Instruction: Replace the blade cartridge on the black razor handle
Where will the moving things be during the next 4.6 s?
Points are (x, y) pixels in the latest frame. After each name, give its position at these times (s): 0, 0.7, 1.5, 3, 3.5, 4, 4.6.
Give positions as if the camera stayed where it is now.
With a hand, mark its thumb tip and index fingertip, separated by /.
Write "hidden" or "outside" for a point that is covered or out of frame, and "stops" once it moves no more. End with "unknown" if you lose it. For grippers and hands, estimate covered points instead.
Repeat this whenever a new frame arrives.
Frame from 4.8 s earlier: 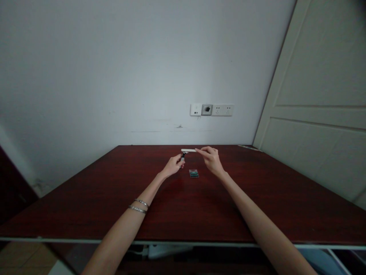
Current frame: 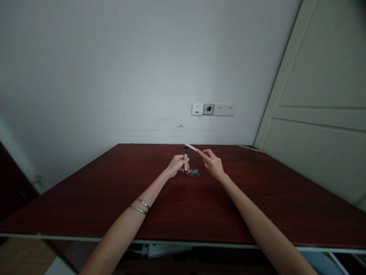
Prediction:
left hand: (190, 159)/(188, 162) (189, 158)/(187, 160) (186, 155)/(187, 154) (186, 156)/(185, 158) (187, 157)/(186, 159) (187, 160)/(183, 159) (183, 159)/(180, 158)
right hand: (205, 158)/(197, 150) (203, 158)/(196, 150) (206, 154)/(204, 146) (199, 157)/(195, 150) (200, 157)/(196, 150) (202, 156)/(198, 148) (200, 159)/(195, 151)

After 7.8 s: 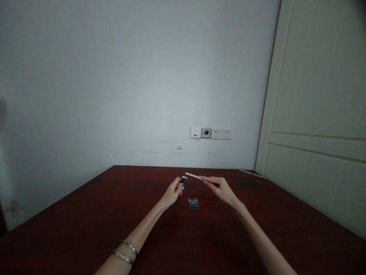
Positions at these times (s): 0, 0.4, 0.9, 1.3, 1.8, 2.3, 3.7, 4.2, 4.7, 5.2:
white toothbrush: (199, 178) (197, 181) (198, 179) (195, 185) (198, 175) (195, 178) (197, 176) (194, 178) (197, 184) (194, 190)
left hand: (184, 187)/(183, 187) (184, 188)/(183, 188) (185, 190)/(184, 189) (184, 190)/(184, 188) (186, 185)/(186, 184) (185, 187)/(190, 184) (182, 183)/(183, 179) (181, 183)/(182, 179) (186, 183)/(187, 183) (187, 184)/(189, 184)
right hand: (205, 182)/(199, 177) (203, 184)/(197, 180) (203, 183)/(196, 178) (201, 186)/(195, 182) (203, 180)/(199, 173) (199, 184)/(194, 176) (202, 183)/(197, 174) (200, 185)/(195, 177) (196, 184)/(195, 188) (193, 191)/(192, 197)

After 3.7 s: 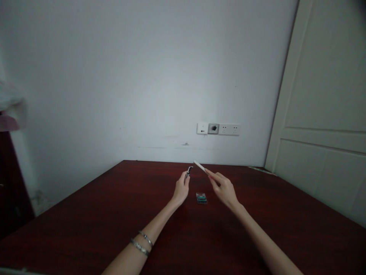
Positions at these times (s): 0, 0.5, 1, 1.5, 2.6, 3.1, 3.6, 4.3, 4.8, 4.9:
black and silver razor handle: (186, 176) (187, 176) (191, 178) (194, 178) (195, 180) (193, 183) (192, 183) (191, 181) stops
white toothbrush: (206, 171) (203, 173) (206, 179) (203, 184) (200, 190) (209, 171) (205, 171) (206, 172) (211, 170) (210, 176)
left hand: (190, 177)/(191, 173) (190, 177)/(191, 174) (194, 177)/(195, 178) (196, 178)/(197, 179) (198, 179)/(198, 179) (197, 177)/(197, 180) (194, 178)/(196, 179) (195, 177)/(195, 180) (195, 178)/(197, 177) (195, 179)/(197, 176)
right hand: (211, 178)/(206, 169) (209, 180)/(203, 171) (205, 178)/(204, 182) (203, 185)/(202, 191) (199, 190)/(198, 197) (209, 172)/(207, 176) (207, 172)/(207, 176) (208, 171)/(207, 177) (215, 173)/(206, 171) (214, 177)/(206, 176)

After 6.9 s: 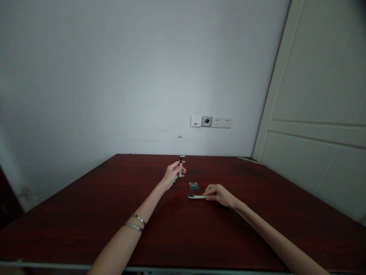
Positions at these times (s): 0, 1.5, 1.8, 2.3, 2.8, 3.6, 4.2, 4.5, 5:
teal razor blade cartridge: (194, 186) (193, 187) (193, 187) (193, 186) (194, 179) (188, 174) (186, 173) (188, 170) (191, 163)
left hand: (183, 166)/(184, 162) (184, 168)/(185, 168) (184, 168)/(186, 168) (185, 171)/(185, 168) (185, 171)/(185, 168) (187, 173)/(186, 168) (185, 169)/(183, 166) (185, 169)/(183, 165) (180, 164)/(181, 165)
right hand: (206, 199)/(202, 198) (194, 184)/(193, 185) (193, 184)/(192, 186) (194, 184)/(193, 186) (194, 178)/(192, 179) (190, 173)/(189, 175) (191, 176)/(187, 175) (191, 174)/(186, 172) (194, 161)/(193, 162)

